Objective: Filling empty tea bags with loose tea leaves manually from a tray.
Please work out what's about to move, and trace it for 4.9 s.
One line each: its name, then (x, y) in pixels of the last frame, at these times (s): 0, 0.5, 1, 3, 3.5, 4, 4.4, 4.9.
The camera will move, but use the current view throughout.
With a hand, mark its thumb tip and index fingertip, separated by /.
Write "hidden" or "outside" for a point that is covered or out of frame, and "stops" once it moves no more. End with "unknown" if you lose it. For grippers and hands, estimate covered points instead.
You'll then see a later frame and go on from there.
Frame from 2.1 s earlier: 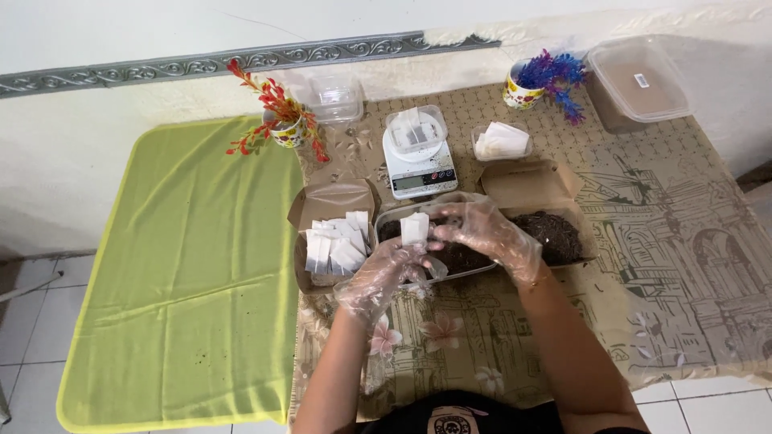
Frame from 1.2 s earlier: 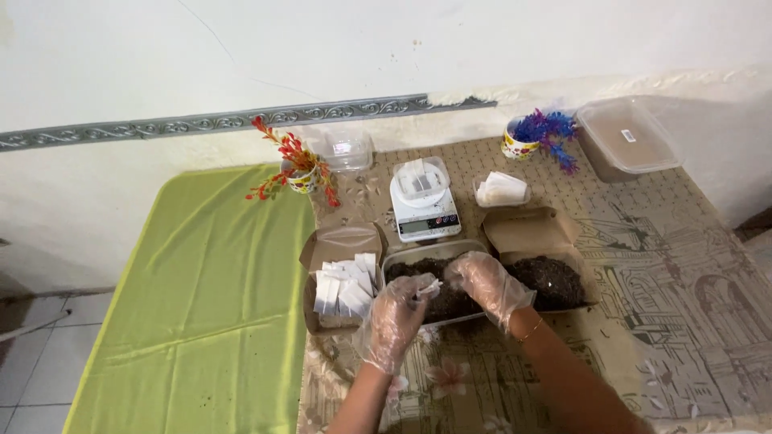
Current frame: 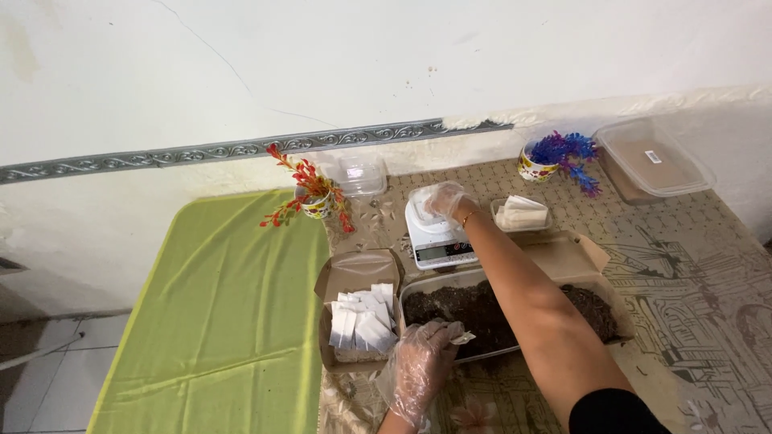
filled white tea bag: (461, 338) (458, 336) hidden (433, 193) stops
filled white tea bag: (425, 203) (420, 198) (350, 325) (375, 331) stops
left hand: (447, 339)/(460, 327) (444, 338)/(457, 324) (423, 329)/(427, 321) (448, 325)/(451, 310) (448, 322)/(438, 324) (452, 331)/(449, 337) (450, 322)/(453, 307) (448, 329)/(451, 315)
right hand: (430, 207)/(438, 209) (440, 179)/(442, 182) (360, 339)/(352, 337) (454, 194)/(443, 185) (454, 285)/(462, 296) (464, 315)/(484, 319) (541, 194)/(554, 197) (520, 200)/(551, 202)

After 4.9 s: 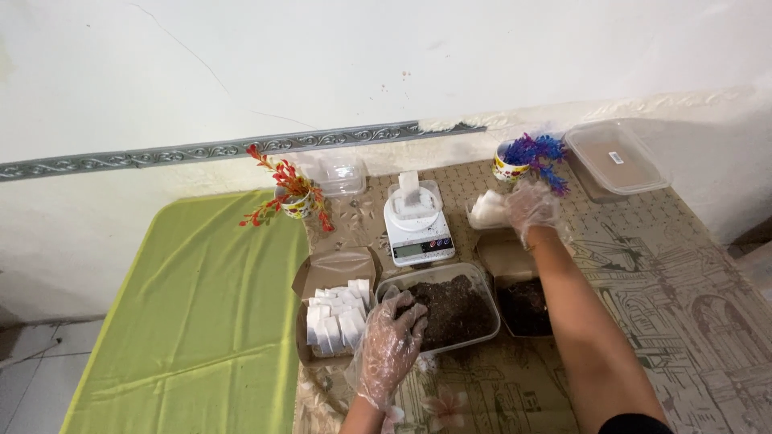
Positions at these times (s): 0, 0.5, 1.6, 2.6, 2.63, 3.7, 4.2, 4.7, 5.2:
stack of empty white tea bags: (491, 209) (417, 290) (439, 328) (430, 323) (433, 323) (438, 343) (438, 342) (457, 282) (487, 214)
left hand: (418, 320)/(421, 308) (409, 323)/(432, 316) (431, 328)/(433, 329) (418, 325)/(416, 319) (414, 326)/(411, 318) (433, 326)/(427, 317) (432, 330)/(426, 319) (427, 324)/(423, 312) (420, 323)/(410, 302)
right hand: (491, 199)/(520, 201) (449, 313)/(448, 300) (445, 318)/(456, 307) (447, 311)/(453, 298) (450, 307)/(458, 295) (436, 318)/(441, 302) (444, 321)/(437, 326) (458, 270)/(459, 266) (506, 205)/(507, 209)

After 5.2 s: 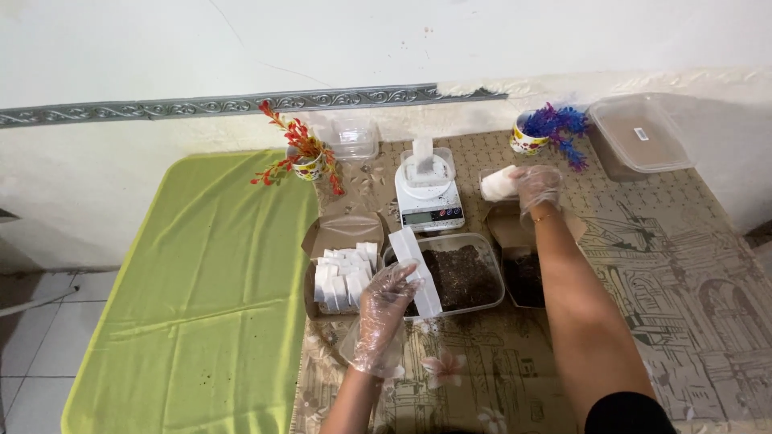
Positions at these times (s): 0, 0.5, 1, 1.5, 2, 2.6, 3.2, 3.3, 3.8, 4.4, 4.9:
single empty white tea bag: (416, 272) (424, 272) (442, 301) (440, 307) (435, 300) (435, 295) (428, 299) (429, 296) (435, 284) (447, 288) (435, 286)
left hand: (428, 280)/(420, 259) (420, 277)/(386, 233) (424, 288)/(395, 243) (422, 287)/(405, 248) (426, 285)/(400, 246) (420, 279)/(404, 249) (412, 280)/(410, 275) (410, 272)/(406, 272) (415, 277)/(408, 271) (431, 301)/(441, 293) (460, 320)/(441, 252)
right hand: (521, 175)/(522, 179) (431, 252)/(426, 247) (445, 284)/(442, 274) (433, 287)/(440, 297) (444, 274)/(444, 266) (441, 298)/(445, 292) (450, 296)/(442, 284) (439, 313)/(438, 289) (439, 291)/(442, 283) (453, 295)/(453, 234) (438, 282)/(438, 236)

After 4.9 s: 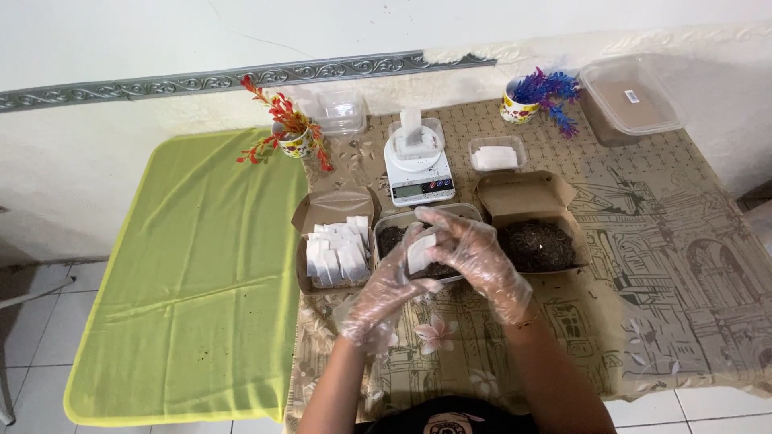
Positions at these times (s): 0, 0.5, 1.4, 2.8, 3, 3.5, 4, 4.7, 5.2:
single empty white tea bag: (421, 253) (414, 254) (423, 261) (424, 262) (423, 264) (426, 262) (425, 268) stops
left hand: (445, 283)/(426, 220) (415, 259)/(418, 223) (429, 265)/(439, 237) (425, 260)/(428, 240) (425, 263)/(428, 245) (433, 276)/(428, 240) (429, 274)/(432, 259) (435, 278)/(435, 257) (436, 280)/(436, 263)
right hand: (424, 249)/(423, 204) (433, 243)/(452, 247) (431, 249)/(436, 249) (440, 260)/(447, 257) (438, 261)/(444, 257) (430, 291)/(438, 260) (425, 292)/(437, 273) (419, 301)/(422, 253) (411, 314)/(417, 213)

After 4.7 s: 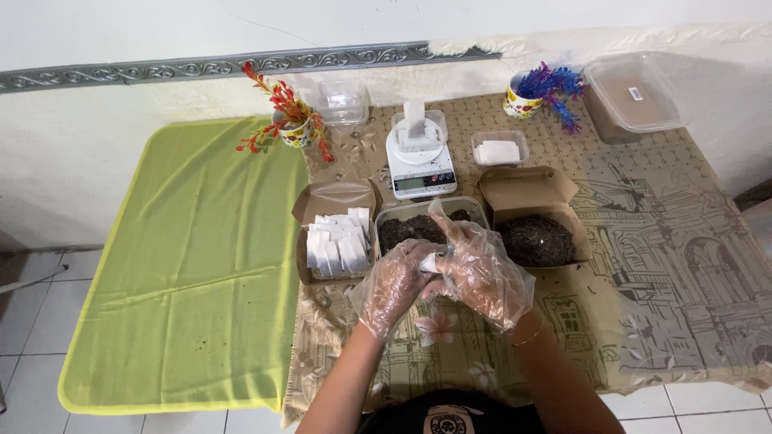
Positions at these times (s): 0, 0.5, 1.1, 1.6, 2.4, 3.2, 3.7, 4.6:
single empty white tea bag: (429, 263) (429, 265) (429, 260) (427, 261) (382, 238) stops
left hand: (438, 270)/(438, 249) (438, 272)/(439, 256) (436, 273)/(431, 252) (441, 271)/(436, 252) (402, 247)/(389, 240) (414, 231)/(396, 221) (410, 236)/(394, 224) (417, 241)/(397, 224)
right hand: (421, 293)/(426, 245) (413, 305)/(422, 205) (435, 270)/(437, 200) (425, 259)/(428, 206) (421, 216)/(424, 214) (441, 226)/(444, 237) (446, 225)/(444, 224) (445, 226)/(446, 224)

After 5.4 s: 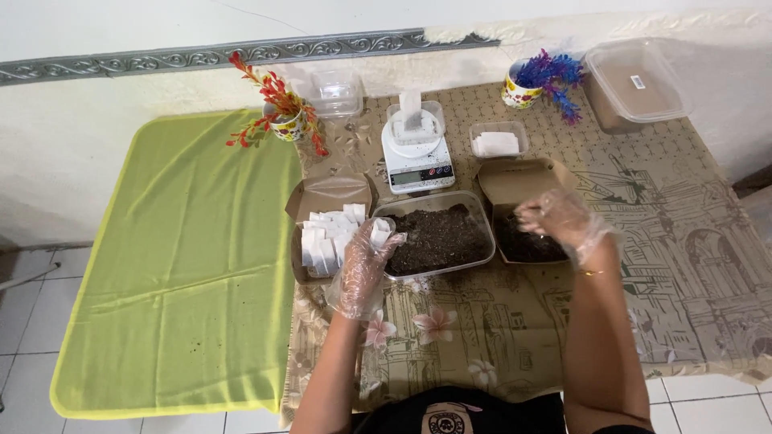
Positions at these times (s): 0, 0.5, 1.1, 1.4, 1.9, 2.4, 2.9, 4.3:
right hand: (515, 215)/(517, 208) (484, 233)/(485, 227) (430, 230)/(428, 233) (441, 237)/(441, 232) (530, 220)/(531, 219) (447, 222)/(444, 216) (429, 224)/(432, 236) (441, 224)/(444, 231)

